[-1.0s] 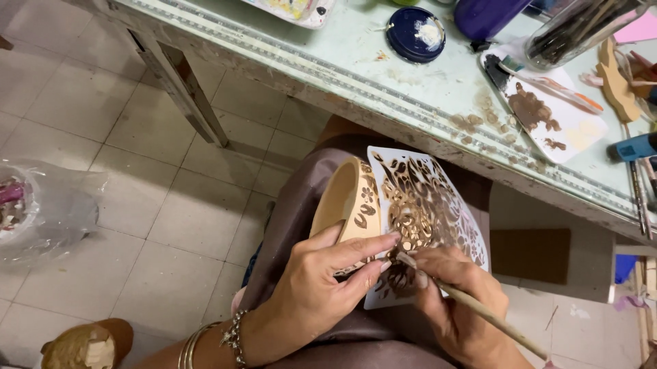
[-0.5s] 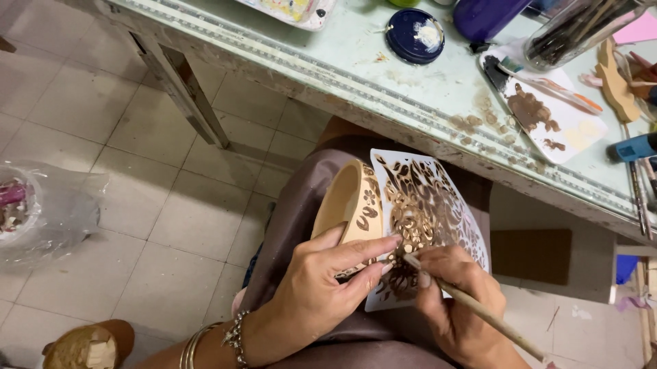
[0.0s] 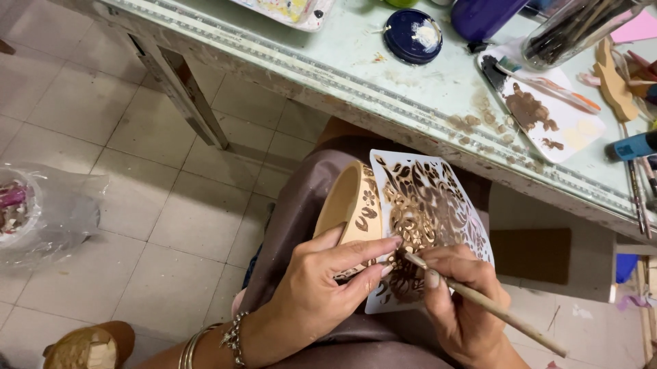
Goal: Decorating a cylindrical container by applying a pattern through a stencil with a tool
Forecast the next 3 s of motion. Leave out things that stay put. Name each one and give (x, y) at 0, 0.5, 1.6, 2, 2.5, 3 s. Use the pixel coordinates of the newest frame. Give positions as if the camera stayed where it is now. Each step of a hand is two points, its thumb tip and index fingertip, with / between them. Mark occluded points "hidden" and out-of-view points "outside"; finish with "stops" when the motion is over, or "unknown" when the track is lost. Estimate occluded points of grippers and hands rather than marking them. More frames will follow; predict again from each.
wooden-handled stencil brush: (485, 303) (488, 310) (466, 320) (462, 321) (509, 329) (535, 238)
right hand: (432, 280)/(437, 270) (434, 287)/(438, 277) (418, 291)/(423, 280) (413, 288)/(415, 282) (478, 308)/(467, 298) (517, 215)/(521, 221)

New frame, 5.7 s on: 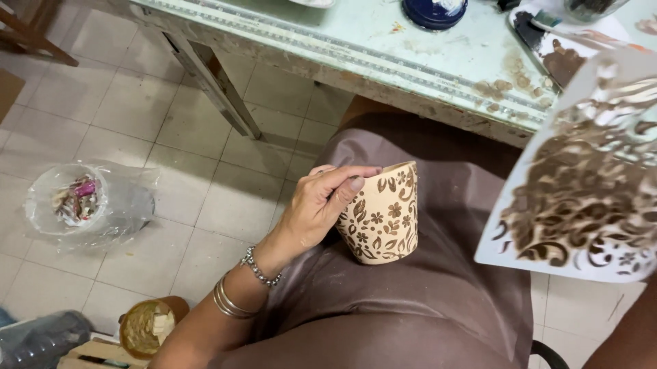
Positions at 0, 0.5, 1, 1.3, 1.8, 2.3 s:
beige pot with brown floral pattern: (378, 214) (386, 211) (382, 202) stops
left hand: (360, 180)/(377, 168) (358, 183)/(367, 181) (352, 171)/(361, 177) (353, 172)/(360, 172) (355, 173)/(364, 171) (354, 176)/(368, 174)

